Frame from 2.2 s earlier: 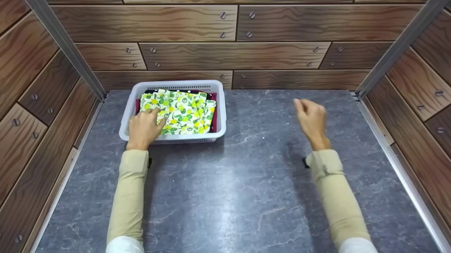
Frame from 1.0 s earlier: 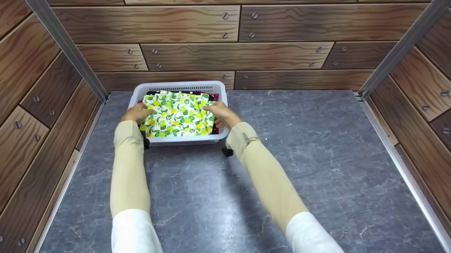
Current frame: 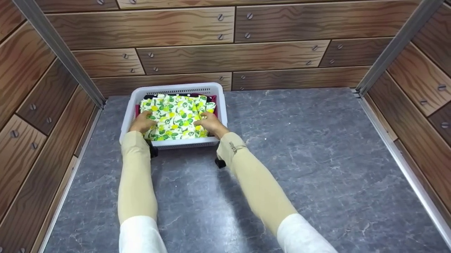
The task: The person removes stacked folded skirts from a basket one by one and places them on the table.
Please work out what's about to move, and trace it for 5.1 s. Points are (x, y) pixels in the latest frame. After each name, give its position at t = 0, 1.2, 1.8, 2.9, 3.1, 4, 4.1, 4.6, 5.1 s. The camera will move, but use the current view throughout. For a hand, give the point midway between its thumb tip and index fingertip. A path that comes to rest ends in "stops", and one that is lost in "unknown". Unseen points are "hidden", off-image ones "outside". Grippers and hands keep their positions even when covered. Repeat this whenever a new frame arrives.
lemon-print folded skirt: (177, 117) (176, 119) (176, 118) (202, 99) (211, 99) (253, 106) (255, 107) (263, 110) (261, 120)
left hand: (162, 121) (161, 122) (165, 123) (188, 102) (196, 102) (239, 107) (241, 108) (249, 112) (247, 118)
right hand: (205, 122) (204, 126) (207, 124) (237, 105) (245, 104) (285, 109) (287, 111) (292, 114) (292, 118)

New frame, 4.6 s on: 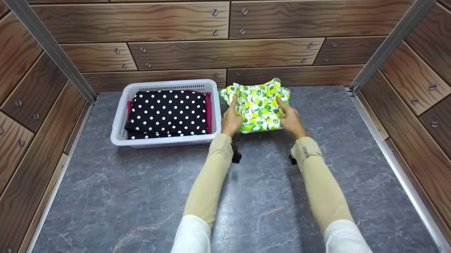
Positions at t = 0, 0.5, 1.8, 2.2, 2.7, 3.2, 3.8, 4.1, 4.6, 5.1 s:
lemon-print folded skirt: (258, 108) (256, 117) stops
left hand: (243, 110) (241, 115) (224, 104) (212, 103) (188, 102) (172, 104) (162, 108) (159, 112) (154, 114) (151, 116)
right hand: (286, 112) (286, 116) (242, 103) (231, 102) (224, 102) (217, 105) (205, 114) (202, 118) (203, 120) (199, 122)

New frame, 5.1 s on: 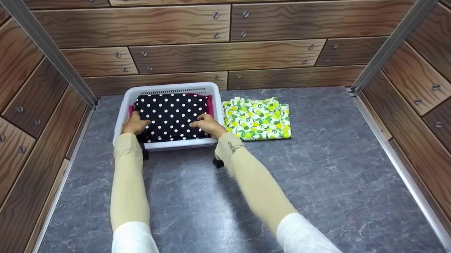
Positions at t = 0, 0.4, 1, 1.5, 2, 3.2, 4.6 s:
black polka-dot folded skirt: (171, 117) (171, 117) (171, 117) (171, 117) (170, 117) (174, 116) (185, 105)
left hand: (153, 120) (154, 120) (156, 123) (152, 121) (156, 126) (161, 117) (164, 104)
right hand: (202, 125) (200, 126) (200, 127) (199, 127) (198, 127) (200, 126) (216, 109)

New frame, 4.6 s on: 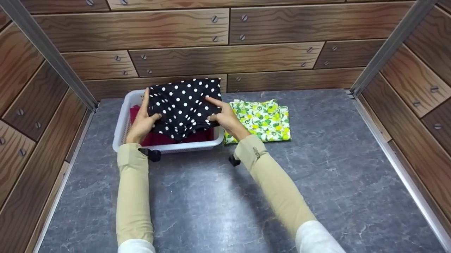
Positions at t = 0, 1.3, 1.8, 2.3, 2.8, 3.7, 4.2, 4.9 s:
black polka-dot folded skirt: (185, 108) (225, 113) (247, 128) (265, 152) (266, 168) (262, 152) stops
left hand: (163, 107) (200, 114) (220, 128) (241, 149) (243, 166) (241, 155) (231, 153) (200, 130)
right hand: (215, 112) (261, 122) (282, 139) (297, 161) (298, 174) (293, 156) (289, 136) (240, 116)

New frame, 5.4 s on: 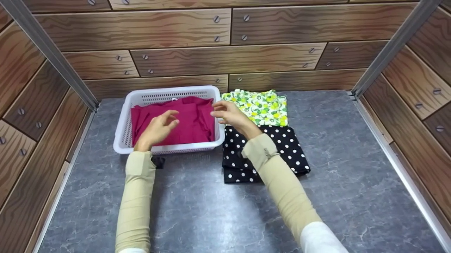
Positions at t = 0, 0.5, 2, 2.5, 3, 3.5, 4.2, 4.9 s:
left hand: (187, 121) (175, 119) (156, 120) (154, 125) (161, 131) stops
right hand: (219, 114) (208, 116) (208, 123) (206, 124) (203, 124) (200, 133) (204, 130) (204, 129)

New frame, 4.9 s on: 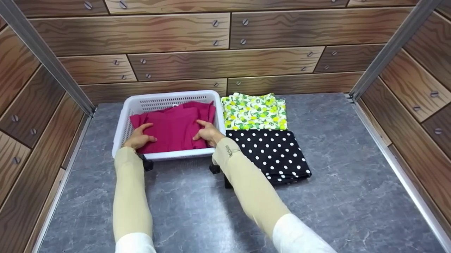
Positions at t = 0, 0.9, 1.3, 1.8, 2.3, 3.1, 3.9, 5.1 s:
magenta folded skirt: (173, 127) (173, 122) (179, 115) (198, 111) (222, 111) (259, 117) (285, 124) (335, 133)
left hand: (163, 135) (161, 124) (166, 118) (183, 115) (205, 115) (239, 121) (264, 129) (310, 138)
right hand: (203, 133) (205, 123) (213, 116) (233, 113) (256, 114) (290, 121) (315, 130) (366, 140)

